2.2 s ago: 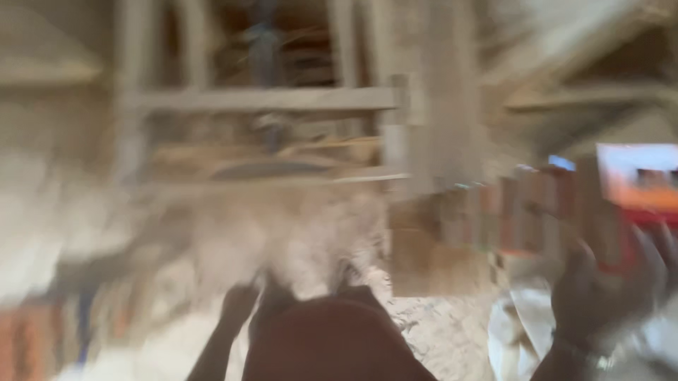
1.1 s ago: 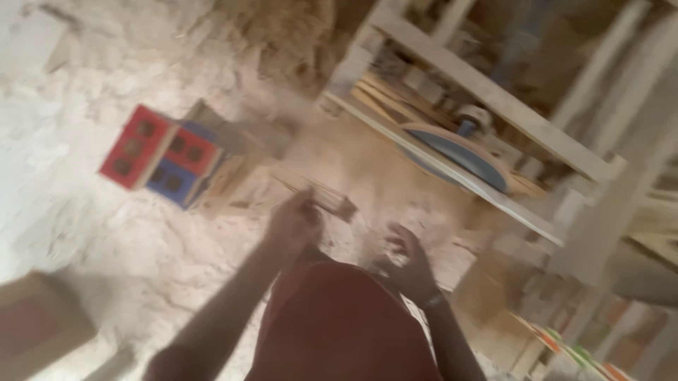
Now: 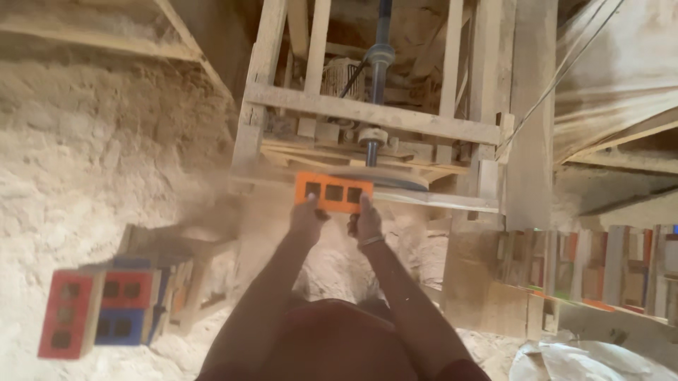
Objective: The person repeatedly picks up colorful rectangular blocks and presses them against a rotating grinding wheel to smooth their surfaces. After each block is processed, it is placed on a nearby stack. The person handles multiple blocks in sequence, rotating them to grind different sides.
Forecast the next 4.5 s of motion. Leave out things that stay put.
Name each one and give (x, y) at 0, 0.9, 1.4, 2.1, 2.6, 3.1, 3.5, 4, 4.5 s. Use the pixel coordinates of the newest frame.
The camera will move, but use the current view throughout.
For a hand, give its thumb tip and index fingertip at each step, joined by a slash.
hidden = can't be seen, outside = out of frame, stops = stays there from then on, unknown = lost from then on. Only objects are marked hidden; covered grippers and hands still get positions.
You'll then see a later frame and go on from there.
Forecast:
orange block with three square holes: (334, 193) (433, 210) (399, 237) (398, 206) (464, 236) (392, 260) (350, 217) (402, 227) (431, 232)
left hand: (311, 197)/(319, 202) (414, 212)/(415, 213) (372, 240)/(373, 237) (378, 210)/(379, 207) (422, 246)/(420, 248) (380, 253)/(377, 252) (342, 210)/(342, 220) (391, 219)/(389, 230) (419, 219)/(415, 228)
right hand: (364, 195)/(356, 212) (467, 210)/(456, 229) (433, 239)/(420, 250) (429, 208)/(418, 215) (481, 236)/(485, 235) (399, 246)/(389, 250) (362, 204)/(356, 221) (413, 214)/(401, 230) (443, 217)/(428, 226)

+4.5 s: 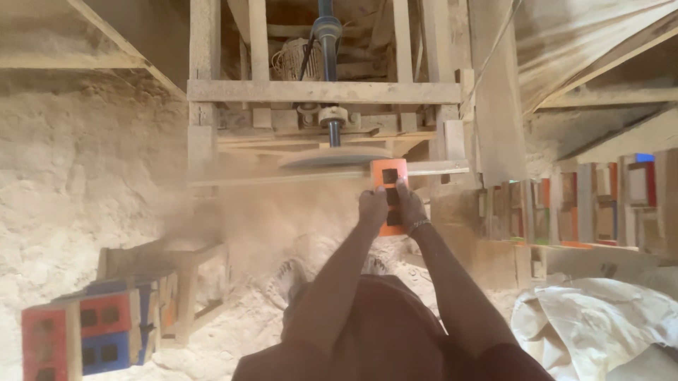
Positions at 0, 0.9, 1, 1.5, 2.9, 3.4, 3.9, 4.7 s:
orange block with three square holes: (391, 197) (298, 182) (293, 176) (341, 175) (332, 209) (337, 200) (387, 198) (358, 225)
left hand: (380, 185)/(379, 195) (280, 188)/(280, 182) (276, 185)/(278, 179) (327, 182)/(320, 176) (318, 198)/(324, 202) (324, 189)/(329, 198) (376, 188)/(377, 194) (343, 233)/(344, 228)
right hand: (400, 179)/(390, 191) (330, 181)/(320, 195) (326, 175)/(318, 193) (375, 170)/(367, 184) (341, 193)/(328, 205) (341, 195)/(345, 185) (392, 196)/(398, 179) (367, 240)/(366, 220)

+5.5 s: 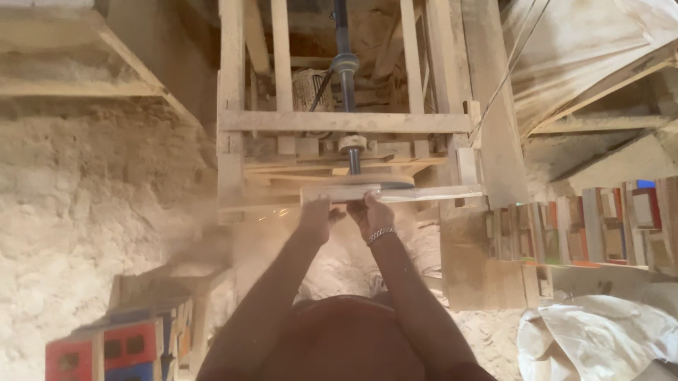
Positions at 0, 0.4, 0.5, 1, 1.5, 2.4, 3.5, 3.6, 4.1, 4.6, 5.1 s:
orange block with three square holes: (340, 194) (364, 201) (378, 197) (445, 201) (549, 289) outside hidden hidden hidden hidden hidden
red block with three square holes: (70, 363) (70, 363) (70, 363) hidden hidden hidden (95, 354) (93, 350) (130, 365) (364, 277) (376, 257)
left hand: (326, 197)/(329, 195) (352, 202)/(353, 201) (368, 201)/(368, 199) (428, 201)/(434, 204) (523, 253)/(525, 254) (345, 302)/(339, 300) (106, 361)/(76, 367) (99, 355)/(77, 362) (111, 374)/outside (354, 303)/(366, 299) (366, 279)/(368, 274)
right hand: (371, 194)/(362, 193) (394, 198)/(385, 195) (410, 196)/(402, 193) (478, 204)/(466, 198) (570, 321)/(549, 307) outside (418, 310)/(411, 299) (420, 313)/(413, 302) (417, 301)/(408, 291) (390, 328)/(382, 291) (426, 270)/(413, 267)

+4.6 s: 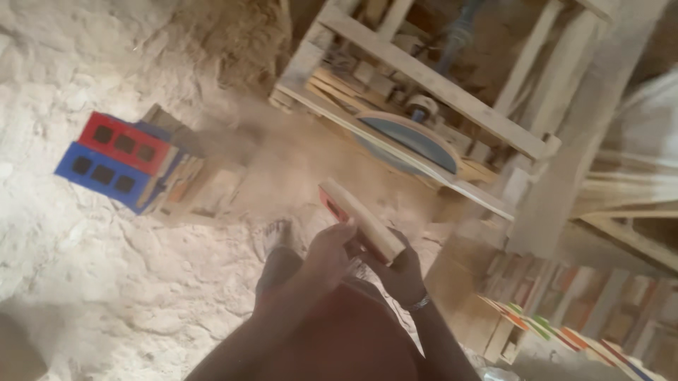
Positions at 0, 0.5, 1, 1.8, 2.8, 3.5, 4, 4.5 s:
red block with three square holes: (360, 221) (386, 222) (361, 132) (448, 187) (363, 164) (429, 205) (390, 224) (366, 138)
left hand: (349, 219)/(360, 224) (366, 217)/(369, 215) (345, 129)/(348, 134) (439, 185)/(437, 184) (362, 151)/(356, 164) (430, 191)/(419, 201) (378, 208)/(386, 199) (351, 134)/(350, 128)
right hand: (365, 256)/(377, 226) (420, 244)/(410, 236) (392, 146)/(376, 156) (487, 200)/(461, 208) (382, 154)/(365, 169) (416, 216)/(435, 198) (412, 216)/(412, 215) (396, 154)/(375, 158)

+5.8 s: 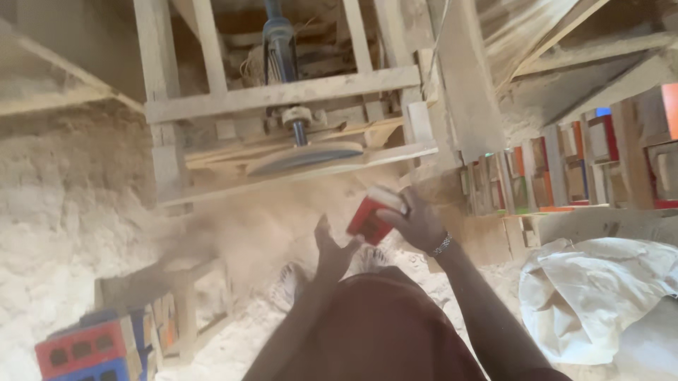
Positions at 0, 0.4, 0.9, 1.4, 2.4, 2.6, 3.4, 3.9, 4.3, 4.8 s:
red block with three square holes: (376, 215) (308, 221) (308, 208) (353, 193) (301, 201) (296, 179) (358, 162) (493, 207) outside hidden
left hand: (358, 234)/(323, 218) (297, 221)/(303, 219) (293, 201)/(300, 211) (337, 191)/(342, 200) (276, 209)/(290, 203) (278, 184)/(286, 180) (344, 166)/(347, 166) (404, 211)/(415, 206) (364, 240)/(365, 235) (311, 270)/(298, 270)
right hand: (383, 215)/(401, 205) (315, 210)/(305, 219) (313, 205)/(319, 199) (355, 202)/(365, 186) (333, 195)/(325, 197) (326, 172)/(316, 174) (389, 156)/(377, 157) (508, 246)/(509, 215) outside (544, 167)/(552, 135)

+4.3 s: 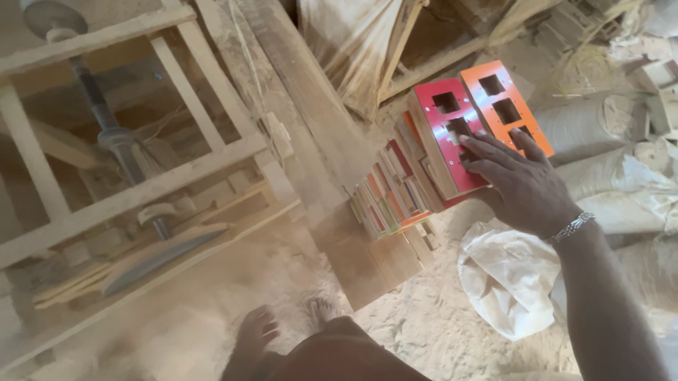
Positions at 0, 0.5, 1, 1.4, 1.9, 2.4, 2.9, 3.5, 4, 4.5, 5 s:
blue block with three square holes: outside outside outside outside (139, 370) (153, 328) (124, 301) (224, 248) (231, 320) (161, 307) (190, 288)
left hand: (269, 310)/(271, 302) (222, 363)/(210, 368) outside outside outside (150, 334)/(154, 328) (116, 309)/(120, 303) (214, 252)/(211, 252) (236, 316)/(214, 307) (154, 299)/(174, 301) (189, 279)/(202, 285)
right hand: (476, 198)/(469, 169) (376, 203)/(371, 173) (265, 330)/(266, 313) (248, 337)/(248, 322) (199, 356)/(193, 348) (205, 302)/(200, 307) (175, 269)/(181, 291) (264, 220)/(270, 241) (250, 287)/(267, 268) (173, 286)/(176, 297) (196, 283)/(210, 279)

